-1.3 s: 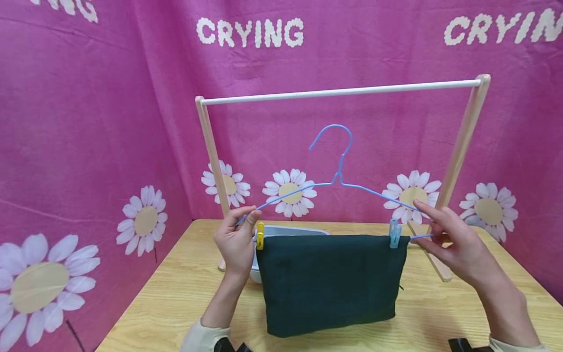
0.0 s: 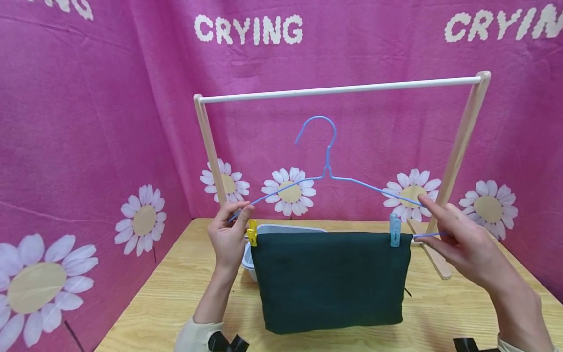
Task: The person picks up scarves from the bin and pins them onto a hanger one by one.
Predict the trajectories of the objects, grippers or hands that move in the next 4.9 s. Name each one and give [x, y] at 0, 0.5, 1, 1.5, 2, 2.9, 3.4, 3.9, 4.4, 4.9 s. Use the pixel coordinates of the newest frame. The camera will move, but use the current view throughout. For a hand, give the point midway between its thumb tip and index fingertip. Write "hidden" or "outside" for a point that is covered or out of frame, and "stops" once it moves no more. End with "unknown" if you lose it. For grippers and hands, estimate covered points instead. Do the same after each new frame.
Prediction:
blue wire hanger with a dark green scarf pinned on: [331, 256] [338, 254] [344, 248] [347, 236] [354, 224] [362, 204] [371, 200] [380, 190] [381, 184] [383, 182]
left hand: [256, 204] [257, 205] [258, 204] [240, 201] [227, 210] [235, 223] stops
right hand: [420, 220] [428, 220] [437, 217] [446, 211] [456, 202] [468, 186] [471, 180] [482, 170] [474, 166] [467, 165]

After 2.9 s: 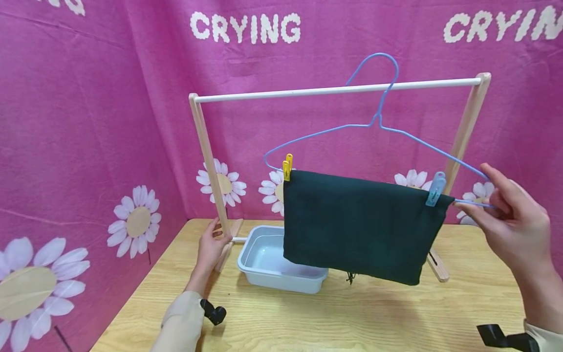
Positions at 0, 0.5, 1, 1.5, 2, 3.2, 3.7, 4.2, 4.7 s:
blue wire hanger with a dark green scarf pinned on: [361, 206] [370, 202] [379, 192] [380, 186] [381, 184] [387, 183] [383, 193] [381, 195] [377, 197]
right hand: [468, 189] [471, 183] [482, 173] [474, 169] [466, 168] [461, 165] [454, 180] [452, 186] [450, 188]

